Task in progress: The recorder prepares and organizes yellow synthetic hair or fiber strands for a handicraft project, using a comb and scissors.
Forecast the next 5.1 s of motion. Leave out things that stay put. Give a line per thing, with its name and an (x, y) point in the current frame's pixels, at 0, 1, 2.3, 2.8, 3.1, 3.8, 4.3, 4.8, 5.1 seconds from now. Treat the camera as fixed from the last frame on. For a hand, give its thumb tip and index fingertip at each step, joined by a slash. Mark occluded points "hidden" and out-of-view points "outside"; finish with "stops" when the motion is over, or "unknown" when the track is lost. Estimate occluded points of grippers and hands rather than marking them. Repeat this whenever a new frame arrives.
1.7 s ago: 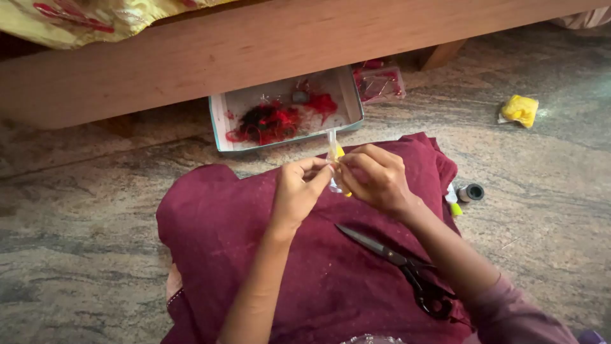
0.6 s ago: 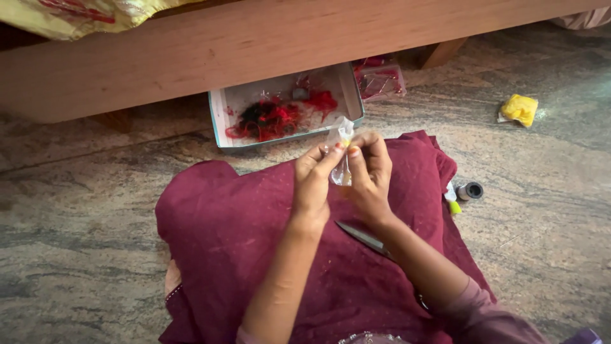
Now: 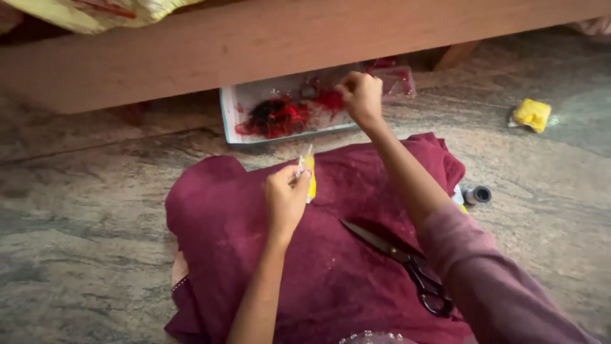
yellow fiber bundle: (310, 177) (349, 155) (348, 194) (334, 190) (325, 191) (332, 188) (343, 186) (342, 180) (338, 166)
small clear plastic bag: (306, 174) (345, 160) (327, 151) (338, 97) (322, 95) (315, 92) stops
left hand: (306, 171)/(307, 170) (294, 159)/(327, 162) (313, 176)/(340, 164) (320, 184)/(332, 168) (326, 190)/(326, 172) (329, 171)/(331, 168) (337, 177)/(334, 168) (331, 171)/(333, 166) (321, 155)/(323, 150)
right hand: (339, 85)/(342, 84) (356, 173)/(360, 171) (353, 168)/(354, 167) (374, 86)/(374, 82) (337, 99)/(347, 89) (347, 177)/(337, 166) (357, 180)/(342, 165) (352, 176)/(347, 169) (359, 158)/(359, 150)

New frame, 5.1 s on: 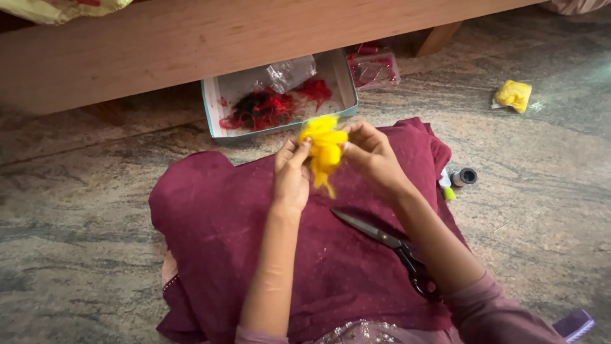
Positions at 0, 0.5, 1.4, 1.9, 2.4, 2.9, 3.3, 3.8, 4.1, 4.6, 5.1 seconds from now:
yellow fiber bundle: (324, 150) (349, 141) (355, 146) (320, 159) (346, 147) (338, 160) (333, 141) (339, 132) (309, 121) (254, 151) (247, 180)
left hand: (306, 140)/(309, 135) (329, 140)/(323, 139) (350, 155)/(342, 131) (298, 129)/(301, 129) (336, 147)/(328, 141) (331, 148)/(323, 142) (317, 129)/(318, 124) (322, 138)/(318, 133) (296, 108)/(298, 103) (182, 151)/(181, 149) (316, 153)/(315, 143)
right hand: (344, 140)/(344, 133) (366, 135)/(368, 124) (364, 141)/(365, 130) (373, 152)/(369, 149) (361, 138)/(357, 120) (346, 148)/(342, 126) (350, 128)/(347, 121) (350, 117)/(343, 107) (346, 134)/(310, 157) (365, 173)/(349, 156) (346, 165)/(337, 151)

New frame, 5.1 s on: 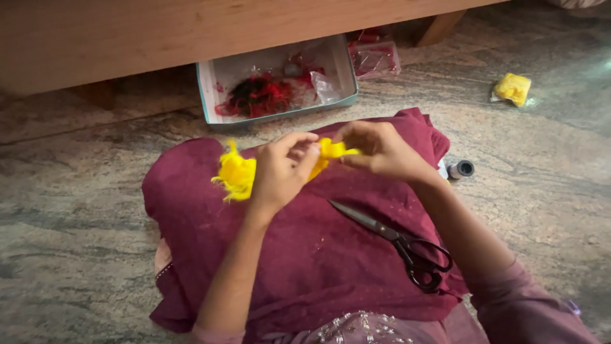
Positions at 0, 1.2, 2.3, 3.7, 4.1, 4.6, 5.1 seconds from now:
yellow fiber bundle: (243, 172) (300, 128) (343, 169) (344, 173) (325, 166) (347, 170) (352, 172)
purple comb: (572, 309) (572, 309) (572, 309) (526, 150) (394, 154) (427, 91) (414, 125)
left hand: (314, 146)/(314, 137) (302, 136)/(306, 123) (338, 157)/(333, 149) (331, 161)/(334, 154) (314, 151)/(318, 149) (330, 160)/(333, 154) (336, 160)/(337, 154)
right hand: (344, 160)/(336, 145) (337, 123)/(327, 110) (445, 145)/(438, 135) (500, 183)/(501, 170) (405, 178)/(388, 177) (410, 164)/(416, 141) (421, 172)/(417, 160)

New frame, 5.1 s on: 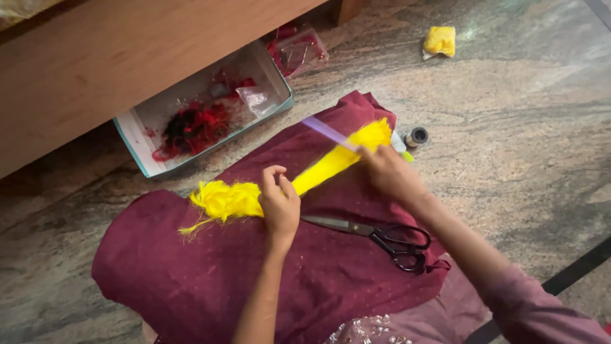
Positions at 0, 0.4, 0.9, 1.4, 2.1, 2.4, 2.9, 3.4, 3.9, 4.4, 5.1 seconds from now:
yellow fiber bundle: (304, 183) (296, 189) (282, 192) (276, 193) (282, 207) stops
purple comb: (336, 137) (430, 121) (359, 131) (340, 106) (339, 134) (309, 132) (327, 150) (367, 113) (370, 101) (339, 112) (342, 135)
left hand: (283, 176)/(283, 169) (271, 183)/(274, 176) (254, 187)/(255, 179) (248, 197)/(246, 189) (259, 211)/(260, 203) (260, 212)/(261, 205) (265, 214)/(266, 206) (263, 216)/(265, 208) stops
right hand: (370, 160)/(362, 148) (442, 114)/(435, 111) (368, 147)/(374, 147) (357, 136)/(354, 126) (367, 148)/(357, 121) (352, 163)/(337, 139) (365, 156)/(348, 143) (384, 133)/(378, 111) (388, 142)/(383, 133) (354, 160)/(355, 149) (367, 151)/(361, 138)

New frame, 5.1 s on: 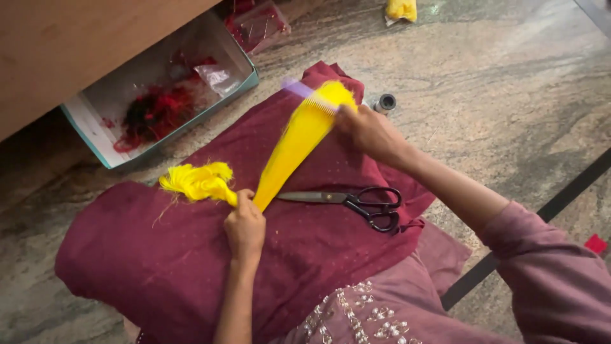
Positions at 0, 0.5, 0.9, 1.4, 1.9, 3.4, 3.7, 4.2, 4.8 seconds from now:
yellow fiber bundle: (269, 187) (269, 184) (273, 185) (272, 186) (275, 187) (267, 192) (269, 186) (268, 187) (306, 120)
purple comb: (315, 99) (327, 84) (356, 53) (319, 91) (310, 103) (282, 184) (332, 99) (372, 64) (358, 234)
left hand: (246, 201)/(247, 193) (247, 202)/(249, 195) (248, 201)/(251, 195) (249, 202)/(252, 195) (250, 204)/(252, 196) (248, 202)/(248, 195) (250, 204)/(248, 196) (250, 206)/(247, 199) (263, 77)/(265, 62)
right hand: (348, 125)/(340, 112) (352, 116)/(352, 105) (360, 97)/(361, 89) (351, 108)/(344, 95) (350, 109)/(341, 100) (324, 182)/(306, 170) (360, 120)/(356, 113) (382, 88)/(382, 83) (284, 140)/(264, 120)

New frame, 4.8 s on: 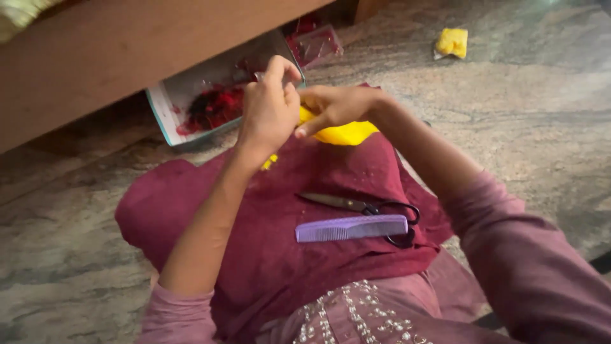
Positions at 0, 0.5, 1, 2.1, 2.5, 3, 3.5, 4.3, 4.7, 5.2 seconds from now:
yellow fiber bundle: (320, 124) (292, 111) (272, 120) (306, 164) (311, 159) (310, 159) (309, 157) (307, 159) (305, 165) (312, 161)
purple comb: (351, 228) (351, 228) (351, 228) (353, 118) (363, 93) (301, 137) (347, 91) (334, 107) (378, 71) (363, 81)
left hand: (289, 84)/(293, 72) (284, 84)/(289, 103) (161, 83)/(178, 105) (269, 148)/(280, 163) (281, 145)/(287, 162) (279, 144)/(287, 161) (276, 144)/(283, 160) (270, 151)/(278, 165) (273, 157)/(278, 171) (274, 161)/(280, 175)
right hand: (297, 137)/(285, 120) (286, 100)/(267, 80) (323, 122)/(310, 119) (384, 138)/(386, 136) (372, 125)/(377, 119) (339, 158)/(340, 152) (358, 128)/(359, 124) (379, 128)/(372, 112) (406, 106)/(407, 109) (387, 112)/(386, 105)

